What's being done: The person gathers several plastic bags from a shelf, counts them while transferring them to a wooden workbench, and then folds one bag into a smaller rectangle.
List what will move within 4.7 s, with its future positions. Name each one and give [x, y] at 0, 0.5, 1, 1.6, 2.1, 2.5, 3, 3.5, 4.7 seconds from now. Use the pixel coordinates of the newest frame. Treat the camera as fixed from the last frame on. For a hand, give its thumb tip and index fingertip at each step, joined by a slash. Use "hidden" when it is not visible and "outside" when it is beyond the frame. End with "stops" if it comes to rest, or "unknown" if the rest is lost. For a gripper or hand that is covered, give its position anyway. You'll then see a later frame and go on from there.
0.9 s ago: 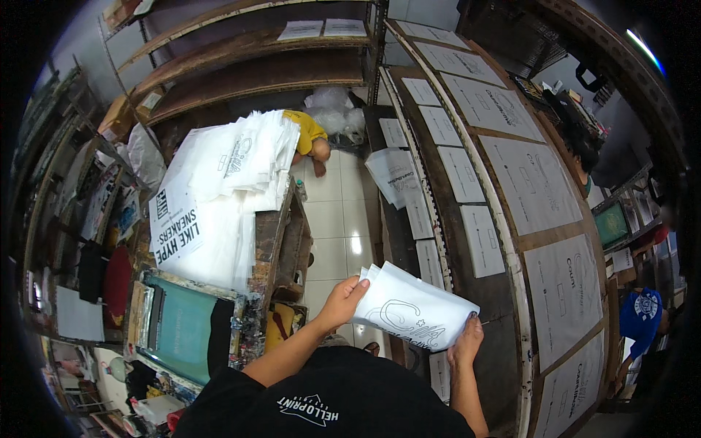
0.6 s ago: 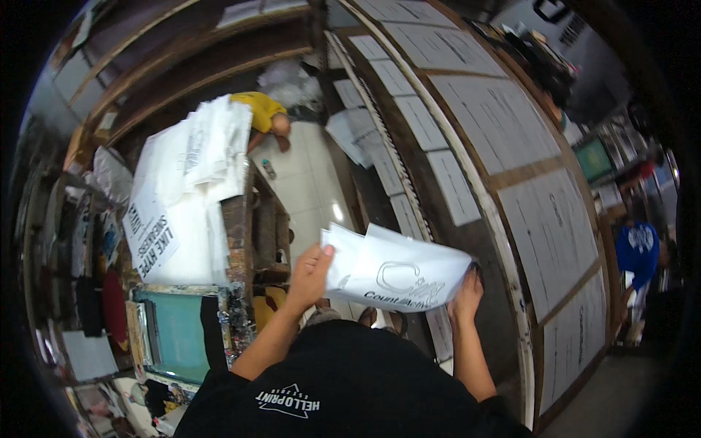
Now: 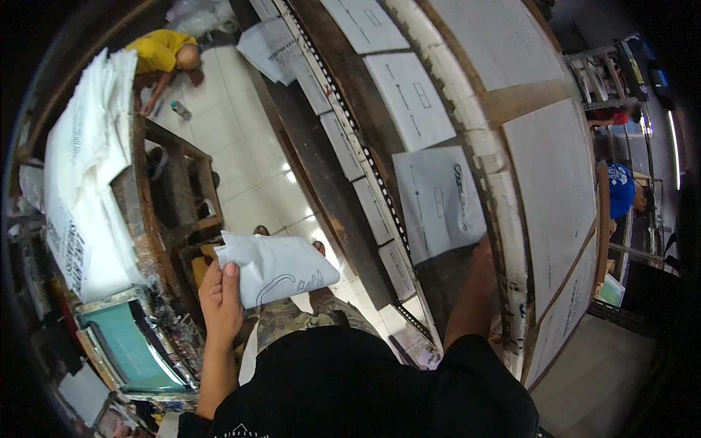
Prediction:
stack of white printed plastic bags: [276, 268] [288, 271] [282, 274] [289, 283] [309, 274] [297, 266] [298, 252] [310, 261] [341, 305]
white printed plastic bag: [438, 203] [465, 202] [467, 194] [449, 206] stops
white printed plastic bag: hidden hidden hidden hidden hidden [390, 266] [449, 296] [454, 290] [449, 277]
left hand: [232, 260]/[243, 259] [257, 270]/[263, 278] [271, 274]/[271, 277] [256, 294]/[264, 289] [241, 274]/[249, 263] [262, 246]/[274, 241] [252, 229]/[258, 227] [271, 239]/[275, 240] [328, 272]/[323, 276]
right hand: [504, 216]/[500, 211] [508, 212]/[514, 215] [458, 197]/[478, 186] [364, 249]/[358, 243] [385, 253]/[383, 252] [469, 292]/[462, 285] [509, 292]/[508, 290] [469, 285]/[486, 278] [465, 315]/[476, 310]

